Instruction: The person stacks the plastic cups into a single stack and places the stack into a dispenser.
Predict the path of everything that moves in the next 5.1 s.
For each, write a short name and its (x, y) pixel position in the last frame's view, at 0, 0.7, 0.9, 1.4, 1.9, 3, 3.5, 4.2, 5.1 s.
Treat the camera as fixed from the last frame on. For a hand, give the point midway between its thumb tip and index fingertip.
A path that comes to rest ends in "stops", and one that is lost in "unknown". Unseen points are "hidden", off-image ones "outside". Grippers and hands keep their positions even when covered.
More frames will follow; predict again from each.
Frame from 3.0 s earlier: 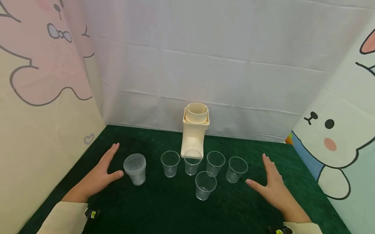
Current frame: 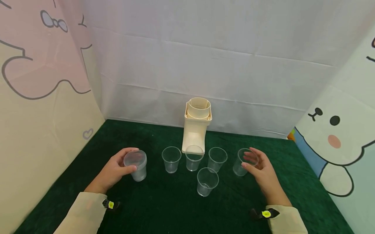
clear plastic cup: (245, 162) (242, 149) (233, 147) (204, 149) (177, 149) (143, 146) (135, 145) (135, 150) (135, 158)
right hand: (246, 155) (242, 142) (232, 140) (202, 141) (173, 142) (139, 139) (133, 138) (131, 143) (133, 148)

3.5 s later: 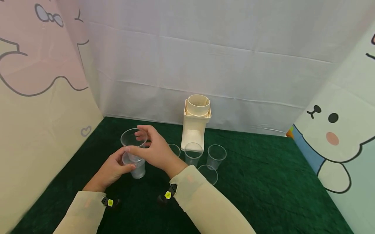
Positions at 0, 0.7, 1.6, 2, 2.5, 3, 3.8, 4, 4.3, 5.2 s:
clear plastic cup: (134, 143) (133, 148) (134, 156) (135, 160) stops
right hand: (131, 135) (130, 141) (132, 145) (138, 144) (151, 143) (175, 146) (206, 153) (207, 155) (210, 158) (209, 168)

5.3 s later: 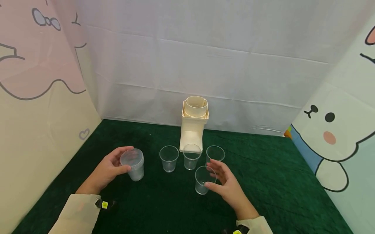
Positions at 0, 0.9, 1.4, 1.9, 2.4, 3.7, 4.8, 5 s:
clear plastic cup: (204, 180) (205, 181) (205, 180) (205, 180) (207, 177) (192, 169) (160, 154) (155, 151)
right hand: (207, 170) (204, 174) (203, 175) (203, 175) (204, 172) (189, 163) (156, 148) (151, 146)

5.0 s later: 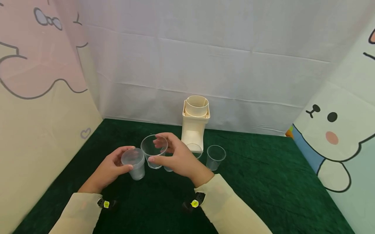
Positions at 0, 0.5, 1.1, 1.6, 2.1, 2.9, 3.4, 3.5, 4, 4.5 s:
clear plastic cup: (155, 150) (148, 147) (140, 144) (134, 145) (129, 147) (132, 151) (134, 156) (134, 157) (134, 160) (134, 161)
right hand: (152, 145) (145, 142) (137, 139) (131, 140) (126, 141) (129, 145) (131, 150) (132, 150) (134, 151) (140, 148)

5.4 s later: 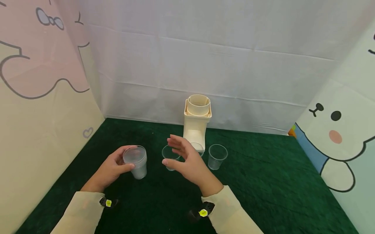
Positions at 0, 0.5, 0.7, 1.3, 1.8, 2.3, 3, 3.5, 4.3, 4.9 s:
clear plastic cup: (217, 157) (217, 157) (217, 157) (217, 157) (217, 157) (217, 157) (216, 156) (218, 154) (220, 152) (219, 146)
right hand: (166, 148) (190, 145) (200, 143) (220, 141) (224, 144) (220, 147) (216, 152) (217, 150) (219, 147) (218, 141)

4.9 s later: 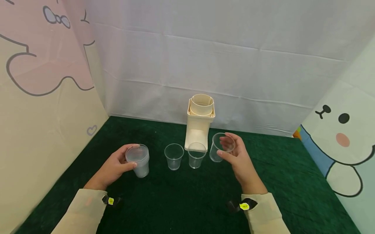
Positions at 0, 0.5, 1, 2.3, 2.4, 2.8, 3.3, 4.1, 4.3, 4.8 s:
clear plastic cup: (221, 147) (211, 142) (192, 141) (156, 140) (153, 140) (146, 139) (139, 139) (138, 146) (138, 147) (138, 153)
right hand: (221, 142) (210, 138) (189, 136) (153, 135) (151, 134) (143, 133) (136, 133) (135, 139) (135, 141) (135, 146)

